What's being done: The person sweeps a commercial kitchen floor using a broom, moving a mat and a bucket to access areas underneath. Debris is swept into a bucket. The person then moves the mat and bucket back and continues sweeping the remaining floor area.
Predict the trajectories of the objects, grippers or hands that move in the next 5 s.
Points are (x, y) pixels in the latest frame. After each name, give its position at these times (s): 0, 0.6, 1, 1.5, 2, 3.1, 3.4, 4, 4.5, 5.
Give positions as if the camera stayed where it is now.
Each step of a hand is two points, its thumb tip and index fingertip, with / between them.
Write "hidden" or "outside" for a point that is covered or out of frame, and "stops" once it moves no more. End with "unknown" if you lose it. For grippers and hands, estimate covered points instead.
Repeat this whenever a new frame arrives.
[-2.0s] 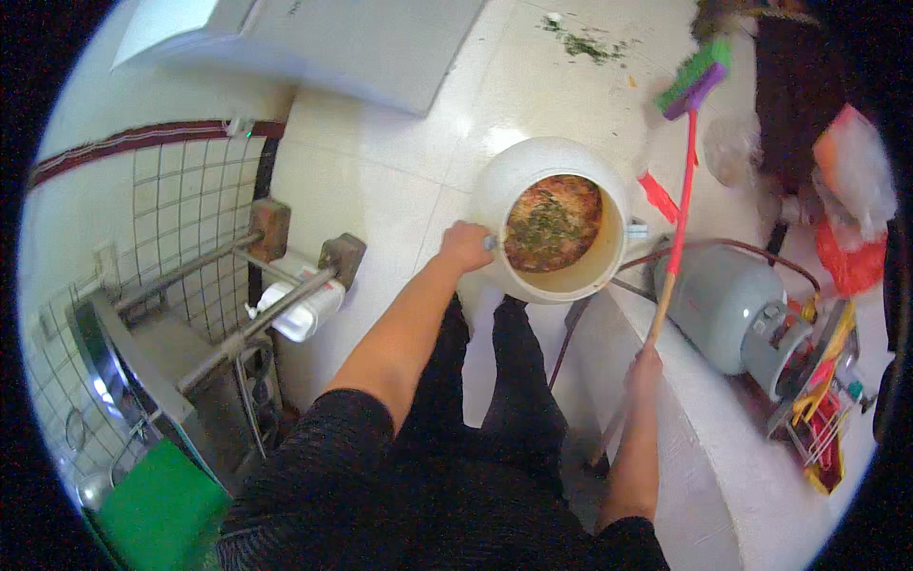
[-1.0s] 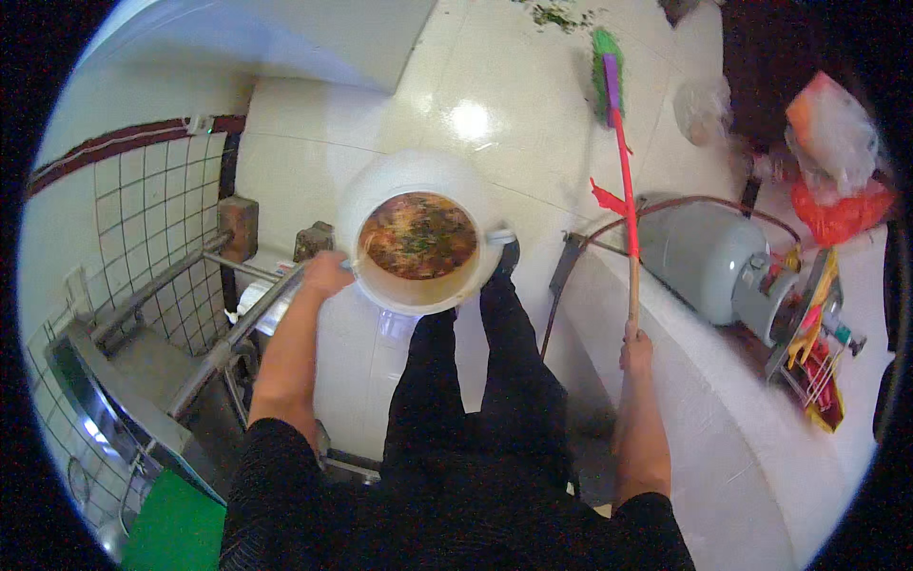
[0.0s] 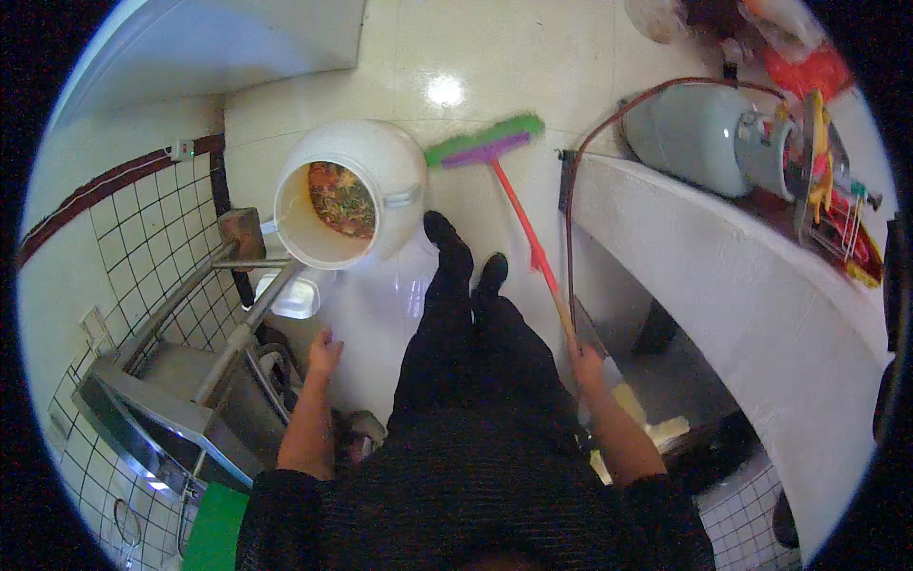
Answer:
green and purple broom with red and wooden handle: (536, 250) (563, 255) (542, 327) (567, 211) (536, 245) (640, 25) outside outside outside outside
left hand: (340, 342)/(332, 330) (400, 391)/(393, 383) (377, 392)/(374, 385) (342, 399)/(339, 399) (345, 384)/(342, 381) (378, 263)/(372, 259) (337, 55)/(324, 48) (393, 18)/(368, 16) unknown
right hand: (570, 339)/(576, 343) (592, 374)/(589, 382) (551, 391)/(549, 403) (562, 290)/(555, 310) (541, 307)/(539, 325) (649, 93)/(652, 110) (692, 118)/(692, 127) outside outside outside

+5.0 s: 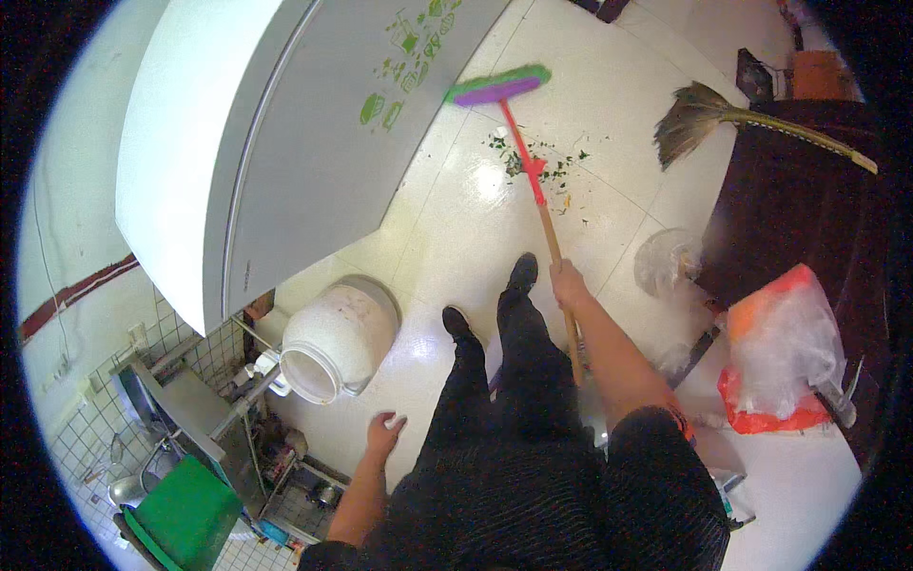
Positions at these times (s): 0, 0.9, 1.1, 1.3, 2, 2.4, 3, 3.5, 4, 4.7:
green and purple broom with red and wooden handle: (534, 177) (481, 231) (482, 252) (490, 261) (479, 273) (485, 262) (479, 298) (441, 291) (585, 230) (589, 232)
left hand: (404, 419)/(392, 414) (382, 426)/(377, 423) (390, 423)/(385, 418) (388, 418)/(384, 413) (393, 417)/(387, 411) (393, 420)/(387, 415) (391, 418)/(387, 412) (393, 419)/(387, 414) (399, 413)/(394, 408) (394, 398)/(388, 394)
right hand: (555, 264)/(559, 270) (500, 306)/(509, 310) (512, 324)/(521, 324) (536, 345)/(541, 339) (527, 350)/(534, 335) (540, 349)/(545, 332) (542, 375)/(547, 354) (526, 333)/(537, 323) (689, 266)/(713, 264) (654, 295)/(671, 299)

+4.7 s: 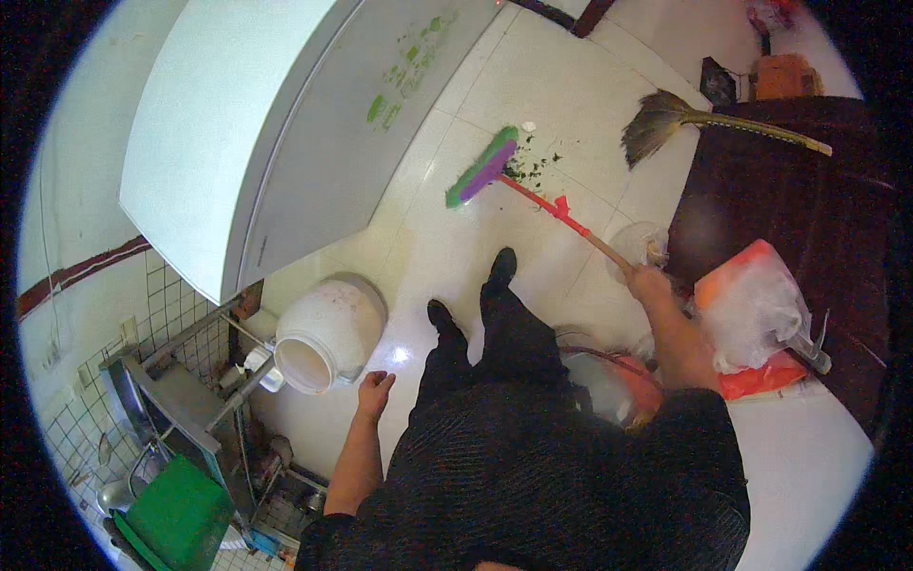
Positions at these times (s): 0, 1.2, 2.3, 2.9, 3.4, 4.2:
green and purple broom with red and wooden handle: (565, 217) (566, 190) (615, 276) (597, 288) (632, 314) (672, 269)
left hand: (393, 377)/(386, 375) (418, 350)/(407, 347) (388, 310)/(379, 302) (392, 309)/(384, 301) (392, 303)/(380, 294) (420, 294)/(405, 278)
right hand: (625, 267)/(640, 271) (587, 287)/(595, 265) (599, 363)/(601, 352) (591, 351)/(585, 340) (600, 355)/(600, 357) (655, 350)/(652, 352)

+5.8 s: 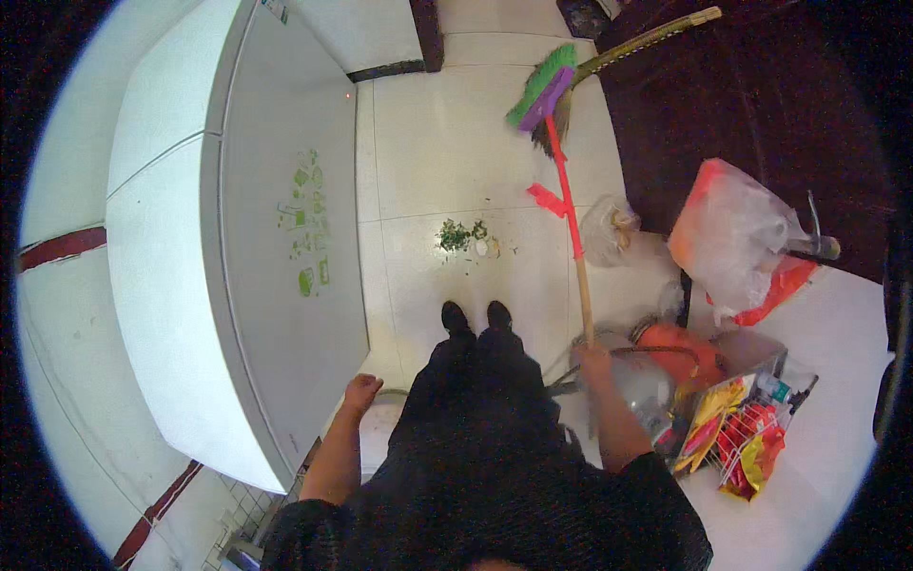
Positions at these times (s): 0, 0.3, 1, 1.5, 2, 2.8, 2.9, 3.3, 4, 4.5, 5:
green and purple broom with red and wooden handle: (571, 217) (638, 194) (609, 23) outside outside outside outside hidden hidden hidden hidden
left hand: (381, 383)/(373, 381) (375, 320)/(366, 317) (416, 146)/(404, 153) (431, 62)/(428, 62) outside outside outside outside unknown
right hand: (576, 341)/(585, 344) (636, 351)/(644, 358) (656, 129)/(664, 138) (618, 25)/(623, 32) outside outside outside unknown

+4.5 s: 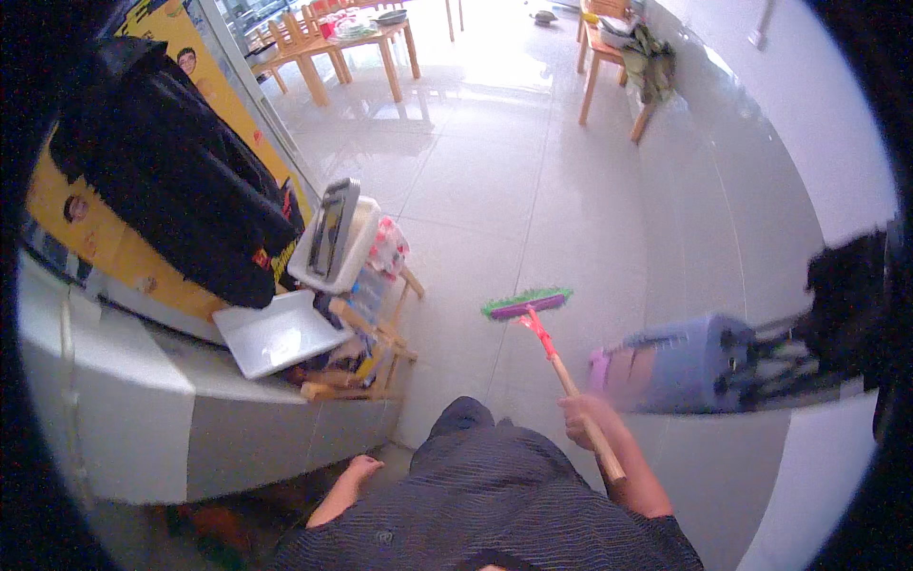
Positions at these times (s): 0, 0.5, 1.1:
green and purple broom with red and wooden handle: (544, 337) (493, 153) (385, 75)
left hand: (384, 466)/(378, 468) (462, 194)/(461, 187) (396, 106)/(388, 96)
right hand: (564, 400)/(572, 406) (524, 184)/(525, 189) (385, 65)/(386, 66)

